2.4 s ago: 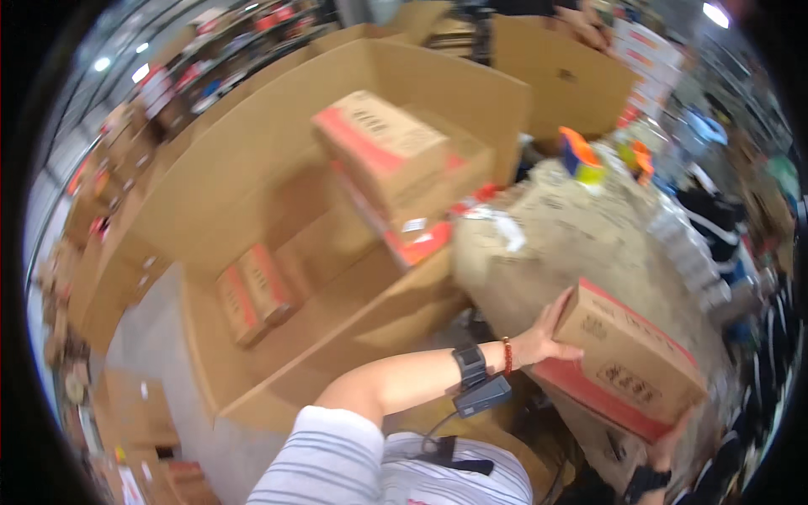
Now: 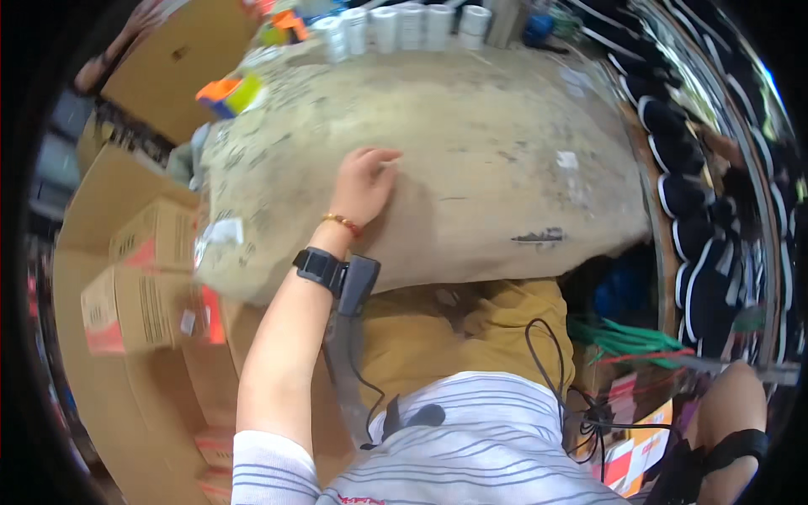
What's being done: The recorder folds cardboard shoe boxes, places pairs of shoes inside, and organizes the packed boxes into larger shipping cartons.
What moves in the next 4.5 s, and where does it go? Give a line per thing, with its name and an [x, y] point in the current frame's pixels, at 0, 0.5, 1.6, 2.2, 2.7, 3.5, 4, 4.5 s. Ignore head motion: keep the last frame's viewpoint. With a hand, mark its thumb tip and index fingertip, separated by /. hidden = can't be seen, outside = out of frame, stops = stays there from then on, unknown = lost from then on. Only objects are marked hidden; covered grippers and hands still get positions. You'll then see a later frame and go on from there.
stack of flat cardboard shoe boxes: hidden hidden [509, 464] [508, 467] [552, 468] [639, 376] [644, 97] [399, 145]
left hand: [402, 170]/[407, 158] [376, 173]/[374, 138] [375, 55]/[386, 33] [499, 78]/[528, 64] [447, 90]/[480, 66] [526, 291]/[547, 257] [521, 196]/[514, 148] [401, 239]/[409, 214]

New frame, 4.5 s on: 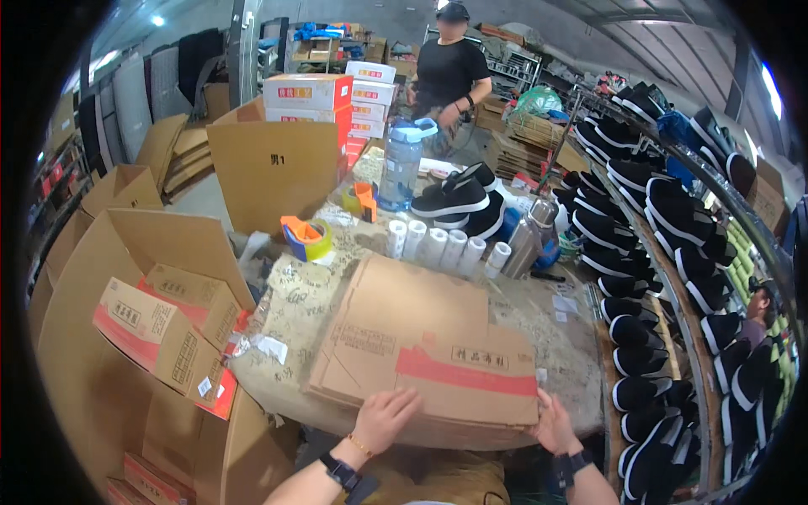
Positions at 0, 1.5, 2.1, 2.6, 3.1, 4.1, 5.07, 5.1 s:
stack of flat cardboard shoe boxes: [423, 351] [445, 334] stops
left hand: [405, 413]/[417, 399] [327, 368]/[331, 358] [331, 368]/[333, 357] [329, 368]/[327, 354] [353, 372]/[345, 355] [337, 368]/[334, 352] stops
right hand: [562, 388]/[530, 387] [544, 395]/[539, 384] [456, 387]/[479, 345] [449, 368]/[468, 328] [381, 393]/[355, 352] [373, 457]/[356, 440] [439, 350]/[431, 325] [451, 349]/[443, 332]

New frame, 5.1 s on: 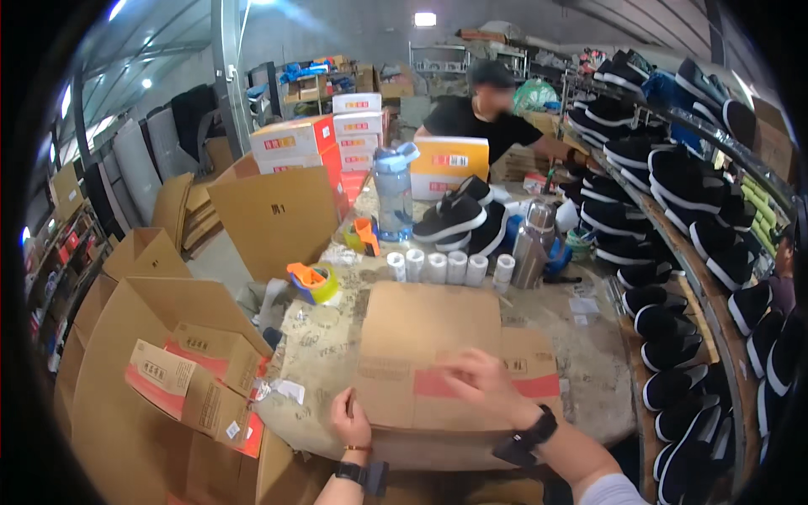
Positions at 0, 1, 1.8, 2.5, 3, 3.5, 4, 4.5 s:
brown shoe box with red stripe: hidden [451, 360] [445, 347] [456, 354] [495, 367] [493, 348] [502, 333] [488, 335]
left hand: [354, 404]/[351, 391] [355, 410]/[335, 378] [343, 309]/[363, 303] [395, 348]/[386, 326] [399, 335]/[390, 299] [426, 363]/[428, 325] [455, 398]/[451, 366] [466, 392]/[465, 366]
right hand: [448, 378]/[438, 362] [510, 442]/[534, 396] [503, 361]/[499, 331] [515, 330]/[524, 284] [533, 335]/[551, 312] [668, 379]/[677, 370] [705, 442]/[723, 433] [703, 442]/[703, 455]

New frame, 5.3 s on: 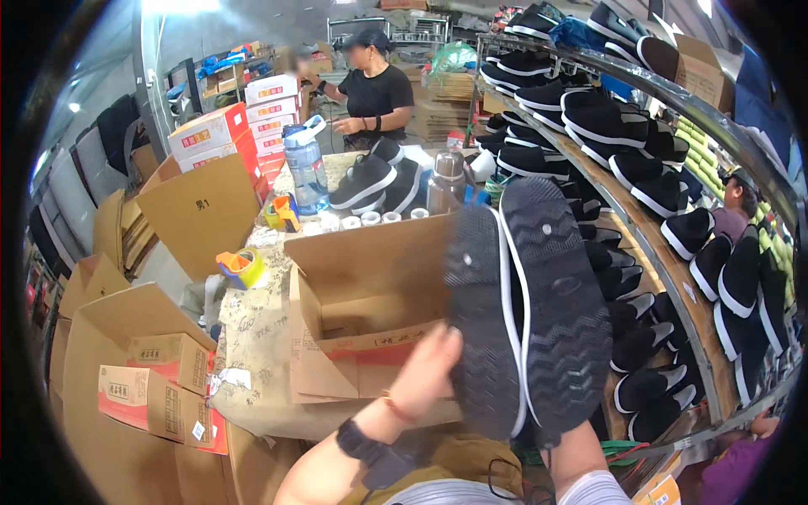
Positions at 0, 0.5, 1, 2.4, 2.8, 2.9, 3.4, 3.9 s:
brown shoe box with red stripe: [372, 297] [372, 297] [372, 297] [398, 323] [215, 354] [171, 370] [111, 381] [104, 393]
black slip-on shoe with white sole: [482, 322] [428, 312] [382, 326] hidden hidden hidden hidden hidden
black slip-on shoe with white sole: [555, 309] [527, 307] [373, 284] hidden hidden hidden hidden hidden
left hand: [457, 337]/[460, 320] [395, 332]/[394, 325] [337, 304]/[316, 266] [383, 371]/[382, 322] [307, 422]/[276, 384] [232, 440]/[213, 398] [94, 389]/[110, 378] [95, 398]/[83, 391]
right hand: [555, 321]/[549, 301] [524, 297]/[491, 288] [425, 294]/[429, 282] [495, 298]/[484, 274] [353, 391]/[341, 361] [355, 369]/[342, 338] [425, 314]/[427, 322] [424, 314]/[426, 322]

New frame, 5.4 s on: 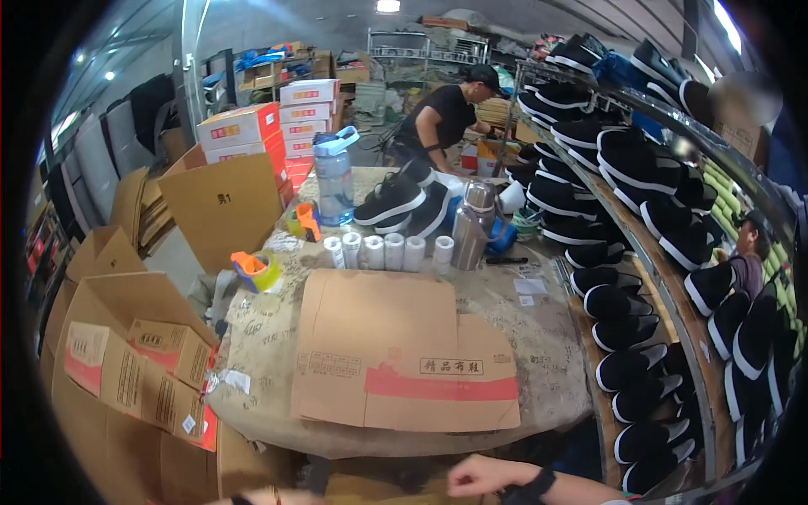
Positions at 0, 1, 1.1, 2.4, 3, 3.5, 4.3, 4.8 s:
brown shoe box with red stripe: [401, 353] [401, 353] [401, 353] [401, 353] [403, 353] [384, 342] [398, 341] [402, 344]
left hand: outside outside outside outside [309, 404]/[292, 370] [283, 353]/[273, 311] [325, 334]/[311, 278] [324, 324]/[315, 280]
right hand: [453, 496]/[458, 494] outside outside outside [470, 430]/[493, 386] [517, 379]/[520, 344] [489, 293]/[502, 269] [454, 328]/[470, 292]

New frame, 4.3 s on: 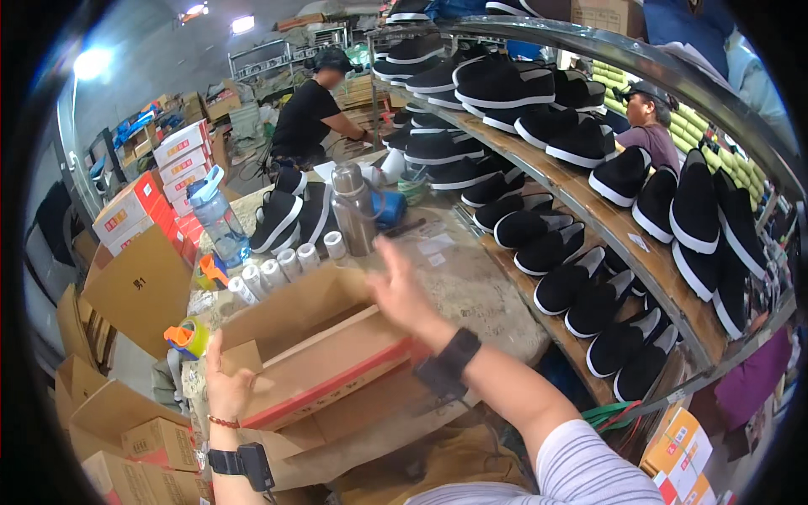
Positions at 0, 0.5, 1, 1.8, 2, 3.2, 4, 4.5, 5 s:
brown shoe box with red stripe: [316, 353] [315, 356] [326, 340] [296, 332] [296, 332] [296, 332] [305, 359] [313, 366] [285, 454]
black slip-on shoe with white sole: [567, 280] [567, 280] [565, 281] [410, 341] [338, 296] [308, 373] hidden hidden hidden
black slip-on shoe with white sole: [596, 304] [596, 304] [590, 317] [482, 312] [452, 340] [271, 350] hidden hidden hidden
left hand: [254, 375]/[220, 330] [243, 368]/[217, 331] [296, 371]/[278, 339] [382, 388]/[366, 346] [293, 367]/[287, 331] [237, 370]/[221, 352] [275, 403]/[263, 362] [317, 398]/[282, 349] outside/[230, 492]
right hand: [374, 273]/[378, 245] [352, 321]/[354, 281] [577, 276]/[600, 262] [458, 318]/[434, 317] [448, 323]/[425, 323] [326, 326]/[315, 297] [378, 328]/[350, 291] [378, 347]/[358, 297] [401, 395]/[371, 341]

